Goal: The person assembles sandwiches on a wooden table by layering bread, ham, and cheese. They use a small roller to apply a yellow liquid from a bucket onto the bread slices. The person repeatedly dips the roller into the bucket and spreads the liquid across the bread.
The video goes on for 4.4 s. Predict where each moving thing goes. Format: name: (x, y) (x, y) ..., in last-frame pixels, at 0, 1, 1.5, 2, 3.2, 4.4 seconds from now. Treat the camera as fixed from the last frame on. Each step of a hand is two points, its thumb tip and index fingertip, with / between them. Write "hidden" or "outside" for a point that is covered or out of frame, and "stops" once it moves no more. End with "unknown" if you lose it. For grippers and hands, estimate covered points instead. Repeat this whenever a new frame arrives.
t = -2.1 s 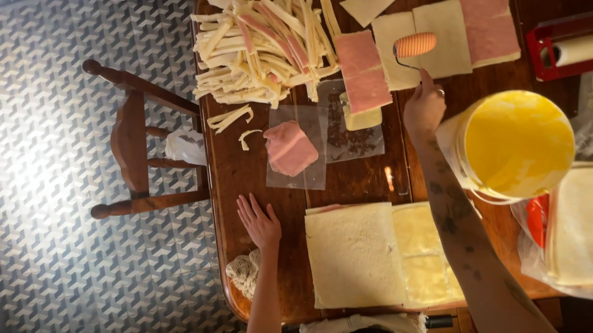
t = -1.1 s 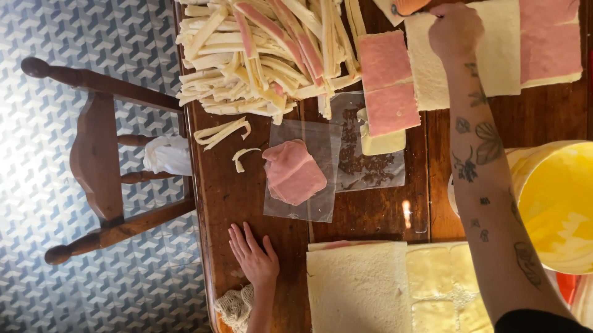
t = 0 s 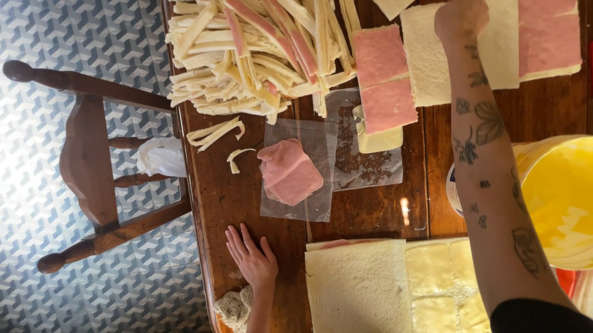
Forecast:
small orange ribbed roller with wire handle: hidden (344, 325) outside (553, 175) hidden (387, 261)
left hand: (263, 238)/(241, 226) (262, 242)/(241, 234) (260, 332)/(244, 325) outside outside outside
right hand: (456, 3)/(453, 3) outside outside (587, 197)/(586, 185) (539, 305)/(537, 302) (399, 300)/(398, 278)

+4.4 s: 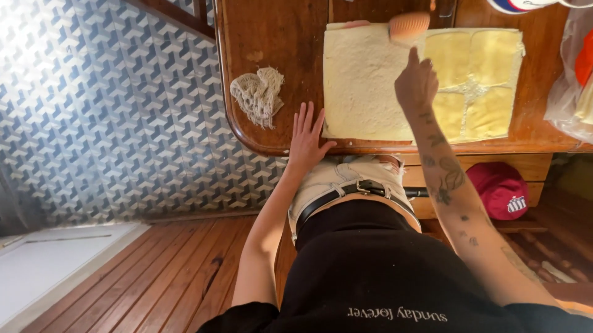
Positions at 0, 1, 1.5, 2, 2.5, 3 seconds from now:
small orange ribbed roller with wire handle: (409, 26) (368, 120) (366, 90) (370, 71) (390, 81) (417, 74)
left hand: (337, 140)/(324, 108) (316, 142)/(315, 128) (310, 122)/(306, 104) (319, 78)/(313, 56) (330, 45)/(325, 27) (347, 47)/(345, 40)
right hand: (412, 73)/(415, 51) (406, 125)/(390, 121) (396, 113)/(387, 105) (397, 99)/(393, 95) (419, 111)/(412, 101) (442, 114)/(439, 98)

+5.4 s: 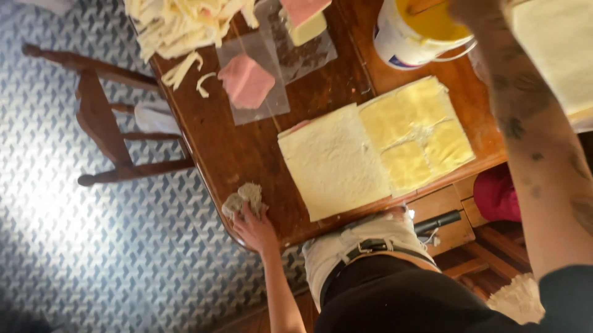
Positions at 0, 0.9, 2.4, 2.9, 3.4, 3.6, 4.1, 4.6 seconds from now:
small orange ribbed roller with wire handle: (424, 5) hidden (336, 208) (294, 166) (343, 186) (322, 140) (370, 192) (357, 163)
left hand: (261, 206)/(246, 202) (266, 230)/(263, 206) (273, 203)/(259, 197) stops
right hand: (444, 4)/(448, 2) (475, 42)/(467, 37) (353, 231)/(349, 216) (318, 202)/(311, 184) (362, 218)/(356, 197) (343, 176)/(337, 157) (385, 227)/(382, 206) (372, 189)/(368, 168)

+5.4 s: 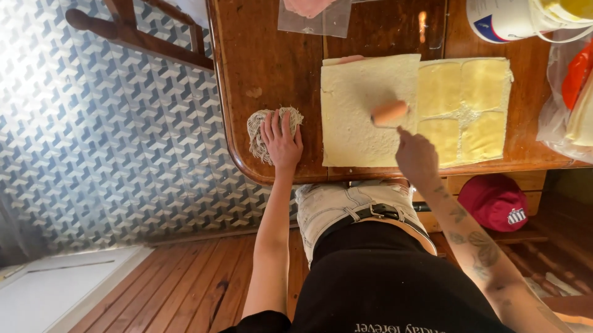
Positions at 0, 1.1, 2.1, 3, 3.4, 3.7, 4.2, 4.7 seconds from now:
small orange ribbed roller with wire handle: (389, 114) (389, 84) (377, 81) (364, 117) (383, 139) (337, 143) (337, 155) (338, 159)
right hand: (401, 138)/(396, 127) (425, 80)/(423, 78) (414, 74)/(408, 77) (394, 106)/(392, 111) (413, 132)/(409, 139) (372, 138)/(371, 144) (371, 155)/(372, 158) (367, 166)/(370, 166)

